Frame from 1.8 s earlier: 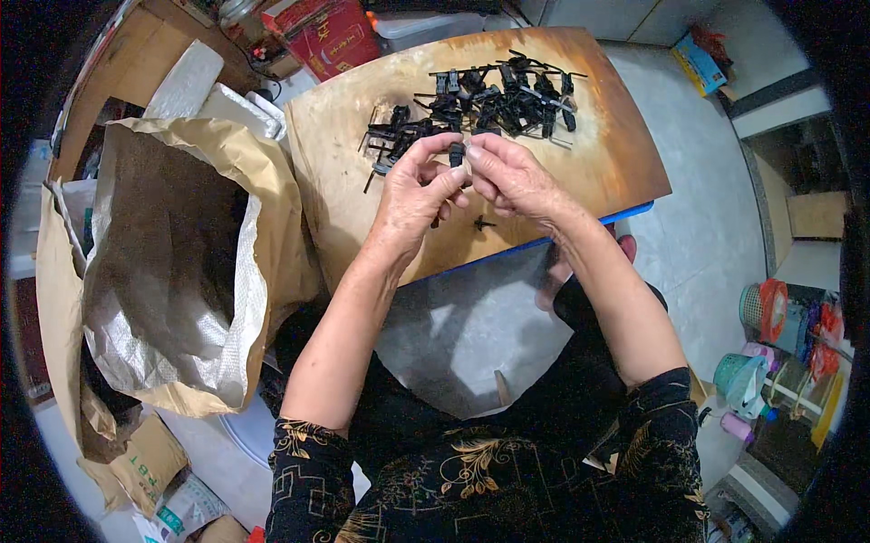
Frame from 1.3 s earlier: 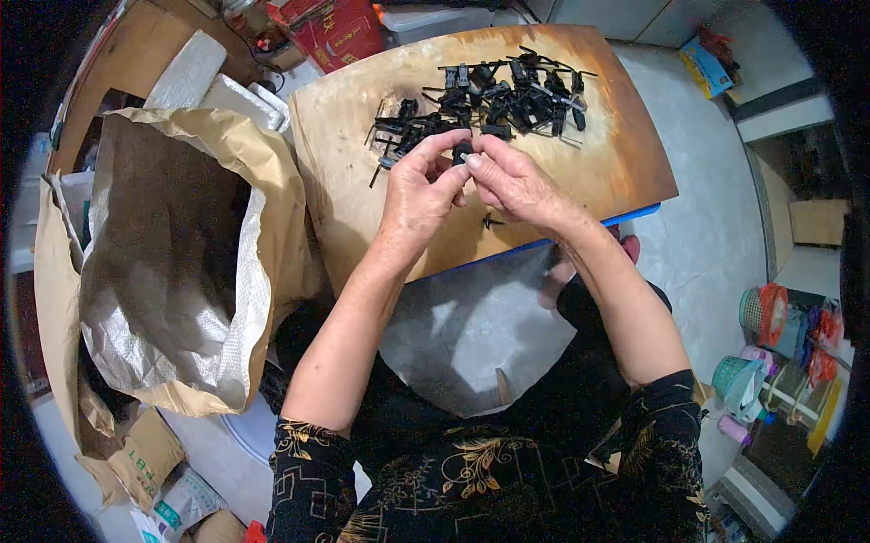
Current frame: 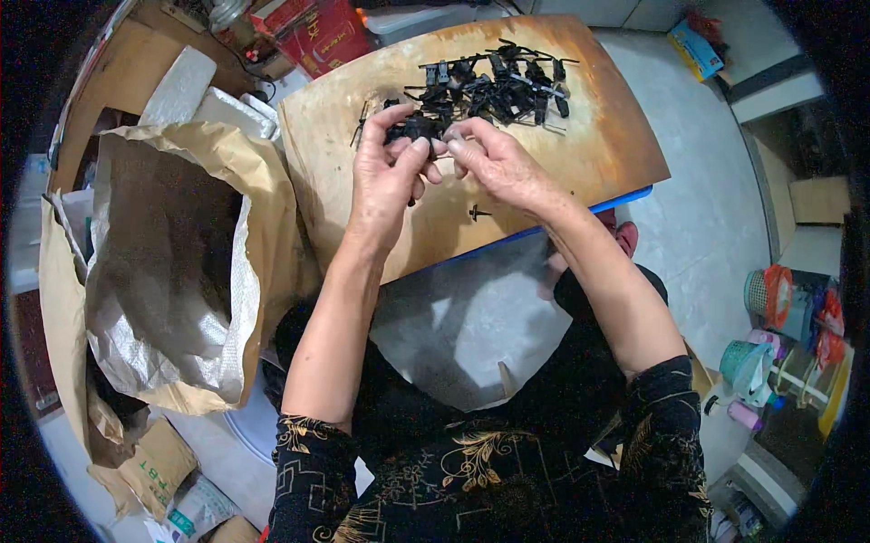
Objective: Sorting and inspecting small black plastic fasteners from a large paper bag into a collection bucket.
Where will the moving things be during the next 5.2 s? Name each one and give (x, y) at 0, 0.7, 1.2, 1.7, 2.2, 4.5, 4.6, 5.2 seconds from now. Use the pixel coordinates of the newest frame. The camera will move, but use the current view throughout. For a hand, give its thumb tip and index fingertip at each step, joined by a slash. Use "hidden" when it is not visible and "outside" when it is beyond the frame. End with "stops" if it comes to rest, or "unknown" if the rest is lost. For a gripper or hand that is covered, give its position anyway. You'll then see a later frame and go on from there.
small metal blade: (442, 144) (480, 122) (462, 136) (425, 154) (454, 139) (434, 156) (435, 156) (456, 148)
handful of black plastic fasteners: (413, 144) (438, 158) (440, 161) (412, 157) (416, 155) (418, 170) (420, 170) (433, 156)
left hand: (426, 146)/(414, 116) (437, 149)/(447, 127) (460, 174)/(456, 141) (431, 168)/(424, 150) (429, 154)/(421, 145) (440, 178)/(425, 159) (441, 179)/(427, 160) (452, 164)/(442, 137)
right hand: (451, 141)/(445, 138) (462, 137)/(461, 143) (446, 151)/(452, 165) (428, 156)/(433, 174) (458, 141)/(462, 140) (439, 169)/(436, 169) (440, 170)/(437, 170) (459, 150)/(453, 159)

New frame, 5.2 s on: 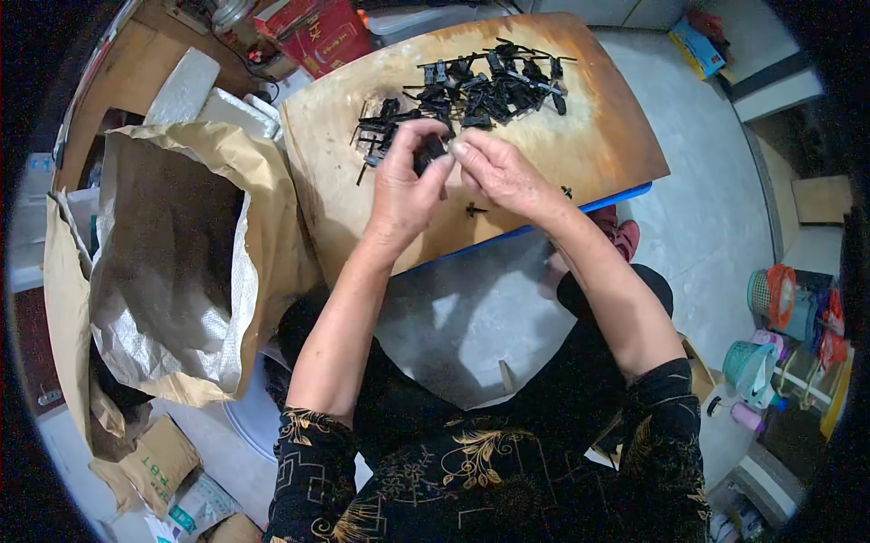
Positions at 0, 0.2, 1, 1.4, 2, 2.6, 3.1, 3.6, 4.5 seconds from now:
small metal blade: (453, 144) (443, 141) (441, 136) (440, 141) (428, 144) (434, 149) (417, 212) (465, 158) (485, 114)
handful of black plastic fasteners: (430, 152) (415, 168) (410, 187) (409, 176) (412, 150) (423, 156) (305, 312) (279, 397) hidden
cluster of black fasteners on sprues: (383, 128) (383, 128) (383, 128) (383, 128) (383, 128) (383, 128) (383, 128) (383, 128) (446, 156)
left hand: (448, 159)/(437, 133) (432, 140)/(428, 110) (422, 166)/(433, 139) (425, 175)/(428, 154) (418, 153)/(418, 133) (428, 161)/(430, 138) (317, 317)/(307, 295) (279, 400)/(261, 389) (424, 153)/(421, 136)
right hand: (455, 146)/(450, 155) (465, 142)/(454, 152) (435, 160)/(420, 154) (424, 165)/(424, 160) (430, 144)/(417, 141) (433, 152)/(421, 144) (423, 217)/(410, 218) (468, 160)/(459, 167) (478, 125)/(467, 128)

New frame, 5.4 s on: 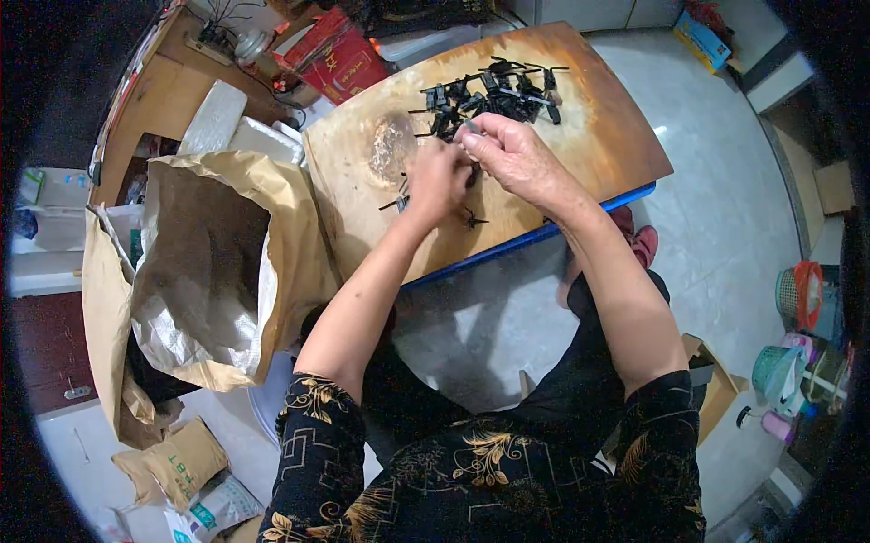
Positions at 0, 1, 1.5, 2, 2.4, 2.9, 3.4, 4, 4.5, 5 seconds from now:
small metal blade: (472, 128) (451, 153) (454, 150) (437, 166) (429, 167) (425, 169) (446, 162) (447, 159) (421, 176) (415, 165)
cluster of black fasteners on sprues: (465, 176) (437, 190) (447, 183) hidden hidden hidden (421, 197) stops
small bunch of black plastic fasteners: hidden hidden (422, 179) (430, 167) (425, 163) (414, 177) (399, 169) (431, 181) (412, 180) (405, 167)
left hand: (464, 168)/(462, 162) (424, 183)/(422, 187) (444, 185)/(437, 179) (430, 179)/(430, 156) (427, 176)/(428, 157) (418, 182)/(416, 161) (394, 168)/(394, 149) (437, 195)/(438, 164) (427, 190)/(422, 175) (414, 176)/(402, 160)
right hand: (464, 136)/(464, 146) (443, 162)/(450, 174) (446, 161)/(449, 169) (439, 165)/(431, 159) (429, 168)/(421, 159) (423, 171)/(414, 164) (433, 171)/(433, 171) (434, 175)/(437, 180) (423, 179)/(424, 191) (417, 168)/(423, 172)

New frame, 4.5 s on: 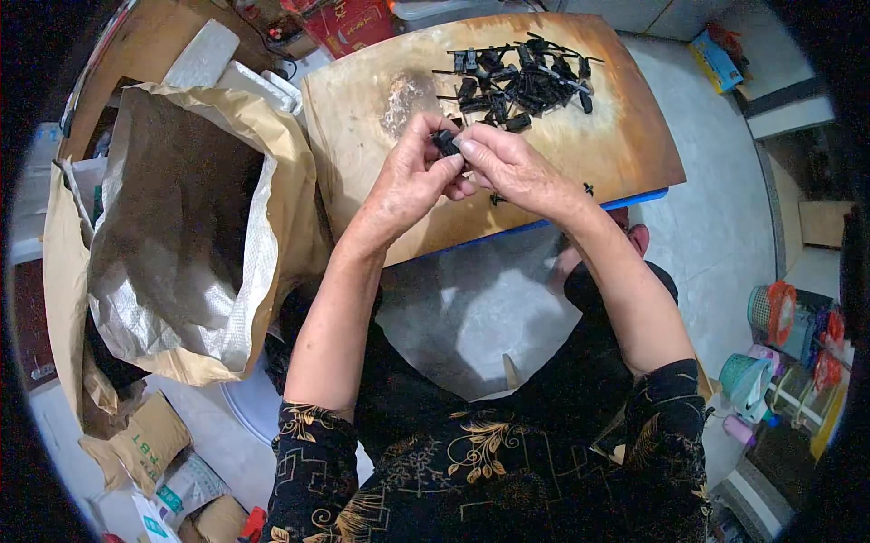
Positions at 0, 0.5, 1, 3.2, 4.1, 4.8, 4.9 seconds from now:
small metal blade: (458, 140) (448, 127) (493, 158) (452, 136) (517, 109) (465, 120) (451, 122)
small bunch of black plastic fasteners: (446, 143) (437, 127) (402, 142) (441, 141) (468, 155) (436, 150) (438, 134)
left hand: (462, 157)/(457, 140) (446, 139)/(435, 118) (394, 105)/(398, 113) (455, 150)/(445, 129) (472, 132)/(488, 112) (455, 156)/(458, 125) (442, 151)/(443, 124)
right hand: (462, 144)/(456, 157) (452, 130)/(454, 136) (485, 169)/(501, 161) (456, 142)/(461, 147) (499, 119)/(493, 126) (450, 129)/(447, 136) (451, 121)/(446, 142)

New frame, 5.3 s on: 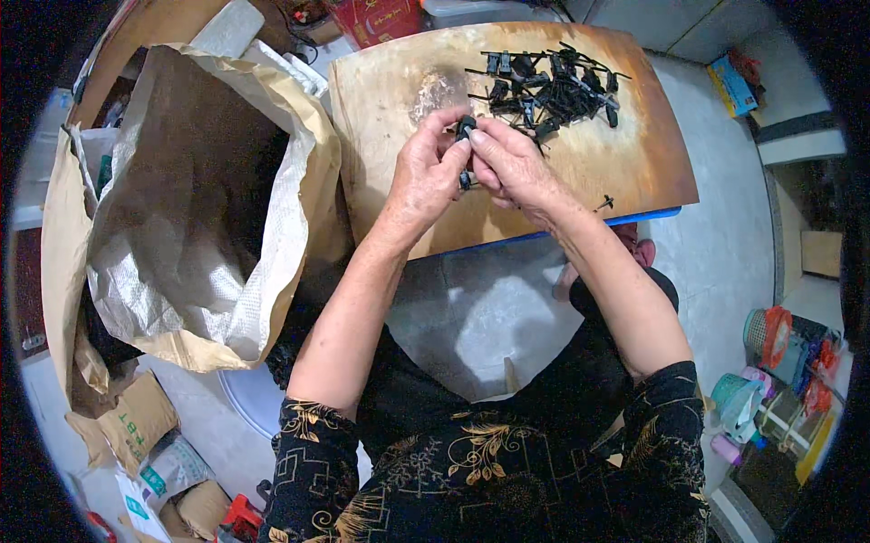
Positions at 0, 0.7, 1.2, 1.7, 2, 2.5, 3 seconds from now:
small metal blade: (469, 130) (546, 130) (534, 131) (520, 133) (510, 135) (491, 138) (493, 134)
small bunch of black plastic fasteners: (465, 129) (450, 146) (443, 157) (453, 152) (459, 150) (468, 146) (469, 144)
black plastic fastener with stem: hidden (518, 143) (517, 141) (503, 130) (494, 145) (477, 132) (480, 132)
left hand: (468, 145)/(468, 119) (462, 102)/(459, 87) (433, 99)/(441, 118) (490, 144)/(499, 93) (492, 160)/(502, 108) (485, 152)/(473, 106) (496, 151)/(490, 125)
right hand: (473, 132)/(458, 133) (539, 138)/(540, 130) (539, 151)/(549, 145) (512, 137)/(526, 154) (502, 142)/(513, 165) (498, 128)/(494, 157) (498, 135)/(493, 149)

